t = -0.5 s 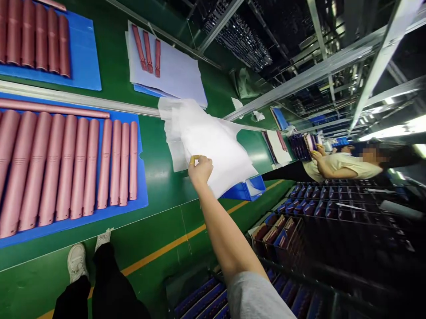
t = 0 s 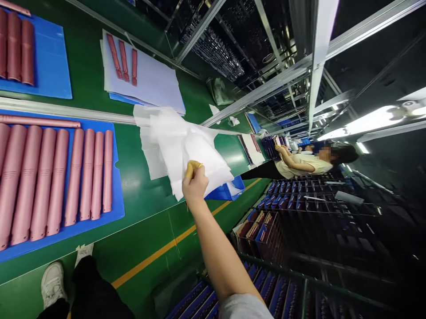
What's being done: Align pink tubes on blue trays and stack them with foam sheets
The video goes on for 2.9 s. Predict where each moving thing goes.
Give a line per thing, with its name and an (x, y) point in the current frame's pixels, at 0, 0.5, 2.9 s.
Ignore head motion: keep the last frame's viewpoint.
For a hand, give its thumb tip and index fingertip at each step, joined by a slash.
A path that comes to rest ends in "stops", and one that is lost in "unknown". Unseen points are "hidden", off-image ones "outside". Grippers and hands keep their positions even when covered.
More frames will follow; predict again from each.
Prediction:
white foam sheet: (194, 158) (167, 169) hidden
right hand: (188, 164)/(187, 162) (138, 207)/(135, 208) unknown

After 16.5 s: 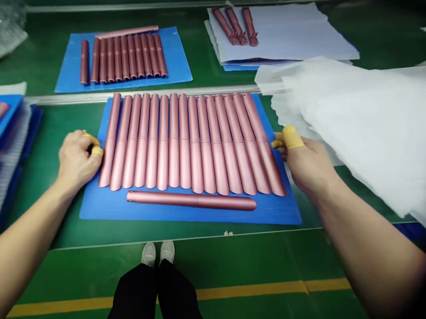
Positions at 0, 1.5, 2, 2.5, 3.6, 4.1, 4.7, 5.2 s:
blue tray of pink tubes: (188, 155) (168, 161) (165, 147) (165, 143) (173, 163) (176, 197) (171, 225) (179, 242)
left hand: (96, 148)/(96, 150) (139, 204)/(149, 201) unknown
right hand: (277, 122)/(266, 146) (286, 117)/(265, 135) (284, 116)/(261, 135) (285, 111)/(263, 132) (274, 162)/(263, 160) (275, 268)/(257, 264) (232, 304)/(222, 316) (169, 274)/(173, 287)

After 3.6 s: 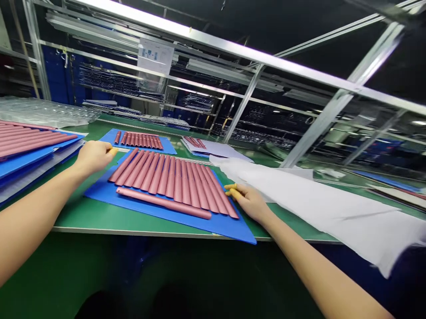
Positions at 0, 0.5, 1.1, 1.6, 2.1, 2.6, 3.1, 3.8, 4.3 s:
blue tray of pink tubes: (170, 183) (173, 203) (172, 217) (182, 213) (172, 205) (178, 200) (167, 192) (166, 182) (166, 183)
left hand: (115, 150)/(110, 157) (108, 145)/(108, 144) (108, 251)/(117, 235) (108, 239)/(118, 217) (97, 241)/(99, 227) (105, 211)/(112, 200) (108, 186)/(103, 192) (91, 178)/(94, 178) (97, 181)/(99, 177)
right hand: (227, 189)/(223, 192) (255, 260)/(240, 250) (235, 296)/(228, 299) (172, 263)/(175, 288) (241, 270)/(245, 260) (233, 274)/(228, 276) (153, 251)/(156, 281) (175, 218)/(169, 206) (236, 201)/(233, 189)

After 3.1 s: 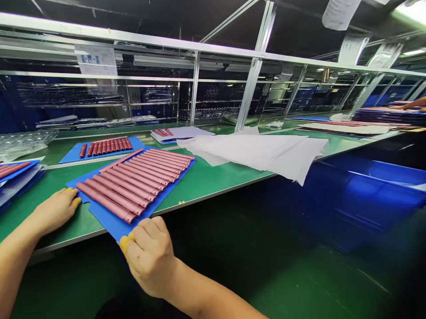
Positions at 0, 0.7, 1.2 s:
left hand: (79, 196)/(79, 205) (56, 194)/(63, 194) (64, 196)/(68, 191)
right hand: (128, 232)/(135, 252) (144, 199)/(136, 191) (200, 168)/(197, 160)

